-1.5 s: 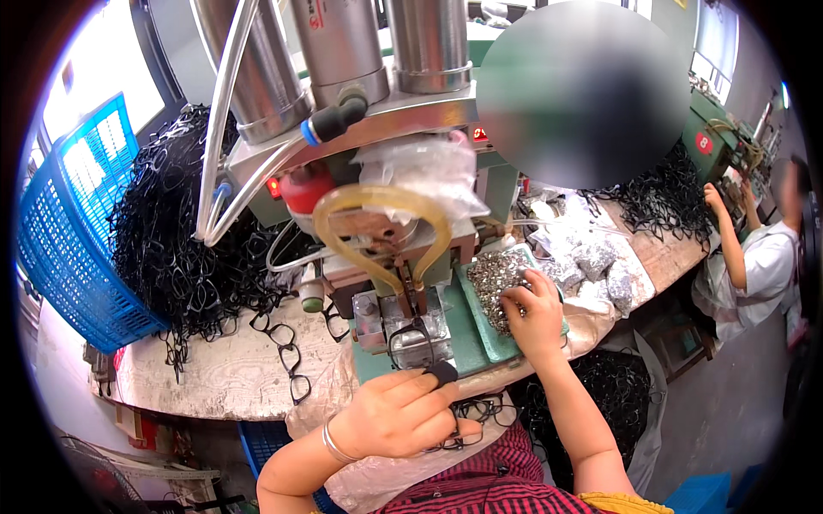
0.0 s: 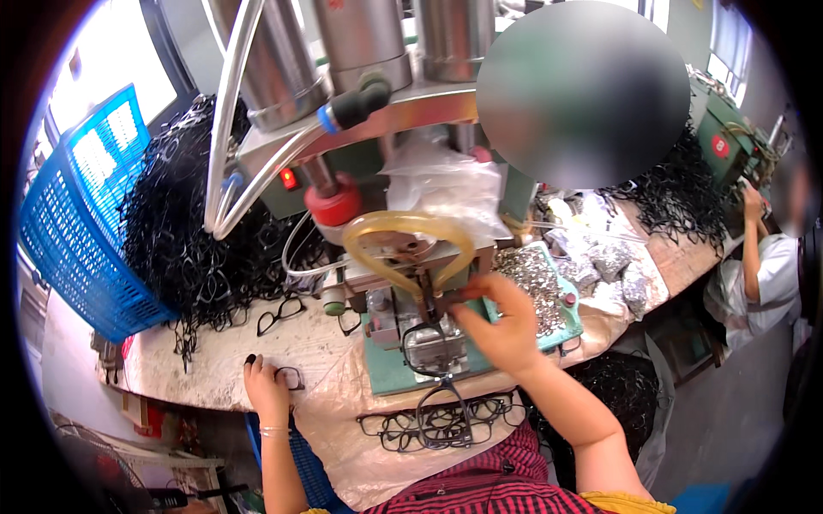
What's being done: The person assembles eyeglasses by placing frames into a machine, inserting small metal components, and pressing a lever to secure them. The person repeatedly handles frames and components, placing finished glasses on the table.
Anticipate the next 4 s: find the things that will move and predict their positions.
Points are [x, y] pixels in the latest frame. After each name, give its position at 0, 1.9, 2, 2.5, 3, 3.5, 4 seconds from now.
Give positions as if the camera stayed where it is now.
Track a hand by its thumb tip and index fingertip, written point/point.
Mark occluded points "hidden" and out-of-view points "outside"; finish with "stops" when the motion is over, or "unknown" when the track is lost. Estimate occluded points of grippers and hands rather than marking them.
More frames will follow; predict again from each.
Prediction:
black eyeglass frame: [278, 377] [439, 382] [439, 382] [439, 382] hidden hidden hidden
black eyeglass frame: hidden hidden [316, 343] [303, 347] [421, 355] [444, 359] [461, 366]
left hand: [278, 374]/[273, 372] [297, 323]/[293, 320] [307, 350]/[305, 345] [289, 334]/[292, 339] [411, 377]/[415, 374] [444, 398]/[446, 386] [218, 355]/[215, 348]
right hand: [462, 312]/[469, 292] [545, 313]/[547, 306] [564, 334]/[567, 327] [447, 314]/[461, 285] [489, 317]/[492, 292] [502, 290]/[501, 281] [517, 283]/[520, 280]

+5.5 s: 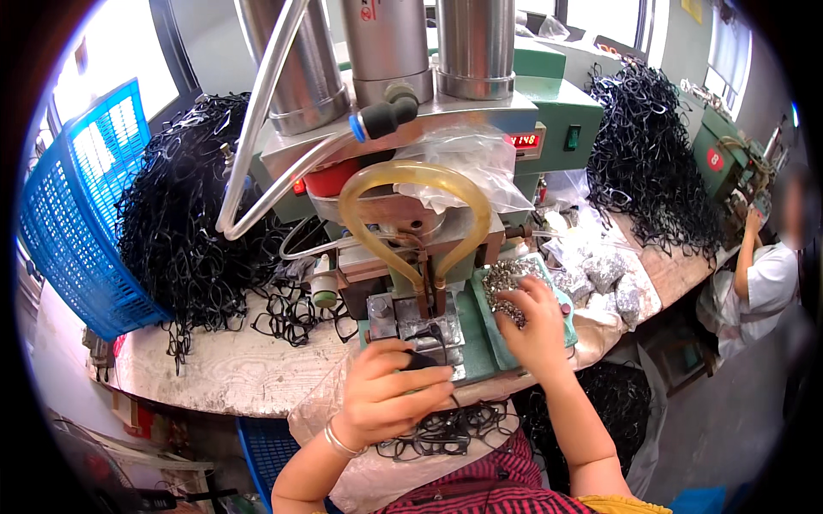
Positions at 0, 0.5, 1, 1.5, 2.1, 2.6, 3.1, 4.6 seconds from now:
black eyeglass frame: hidden hidden hidden [249, 331] [280, 400] [432, 384] [445, 385] hidden
left hand: [435, 396]/[438, 386] [424, 412]/[423, 398] [278, 321]/[278, 302] [256, 329]/[256, 324] [274, 379]/[319, 370] [445, 368]/[458, 380] [318, 405]/[304, 392] [308, 333]/[315, 334]
right hand: [502, 318]/[504, 300] [495, 297]/[499, 289] [521, 280]/[514, 274] [545, 332]/[543, 324] [439, 327]/[453, 287] [517, 315]/[519, 306] [547, 303]/[549, 300] [438, 338]/[447, 298]

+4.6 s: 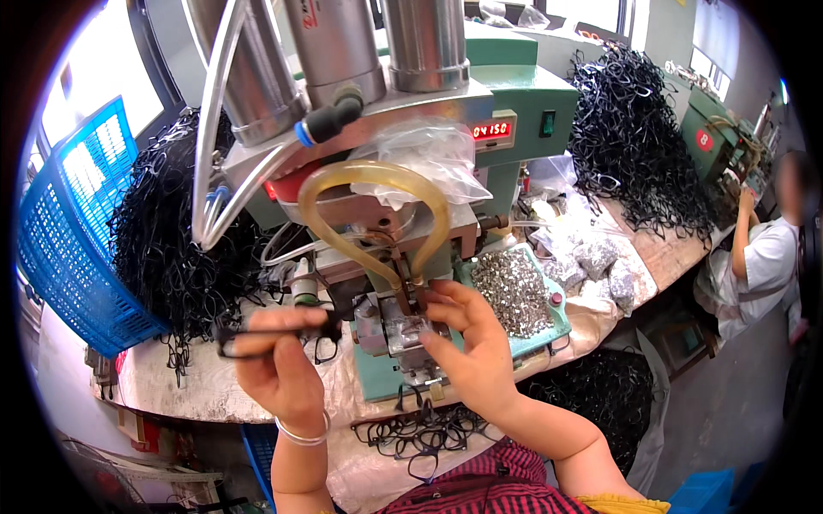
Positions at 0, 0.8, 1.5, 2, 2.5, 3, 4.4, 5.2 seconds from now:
black eyeglass frame: [278, 335] [424, 384] [424, 384] [424, 384] hidden hidden hidden hidden
black eyeglass frame: hidden hidden [284, 341] [294, 336] [332, 360] [435, 377] [424, 384] hidden
black eyeglass frame: hidden hidden hidden hidden hidden [299, 358] [284, 336] [430, 376]
left hand: [292, 338]/[299, 338] [401, 424]/[400, 416] [286, 319]/[285, 321] [289, 337]/[295, 336] [342, 364]/[341, 358] [429, 392]/[437, 385] [285, 342]/[287, 346] [427, 395]/[433, 388]
right hand: [425, 336]/[433, 295] [523, 281]/[522, 274] [566, 325]/[567, 319] [436, 318]/[452, 278] [445, 341]/[448, 291] [499, 300]/[501, 294] [449, 312]/[453, 293] [514, 304]/[517, 291]

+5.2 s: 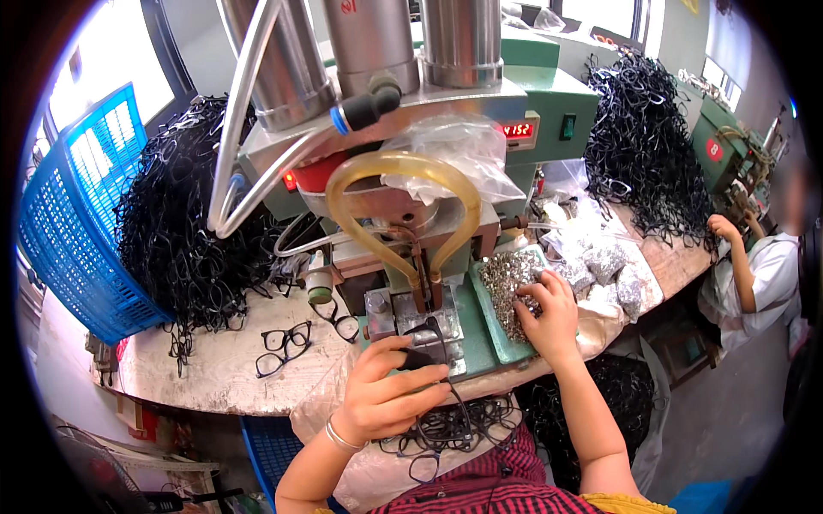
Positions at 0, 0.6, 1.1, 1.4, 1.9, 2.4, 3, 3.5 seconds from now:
black eyeglass frame: [283, 356] [283, 356] [288, 359] [289, 371] [292, 342] [324, 335] [438, 370] [445, 381]
left hand: [433, 393]/[441, 386] [295, 419]/[297, 412] [285, 360]/[280, 365] [286, 367]/[283, 377] [276, 349]/[274, 343] [338, 351]/[345, 340] [432, 394]/[445, 383] [256, 359]/[245, 338]
right hand: [520, 304]/[524, 291] [557, 273]/[559, 272] [533, 298]/[534, 292] [524, 310]/[522, 300] [447, 311]/[453, 287] [441, 334]/[447, 288] [492, 291]/[494, 281] [542, 288]/[544, 283]

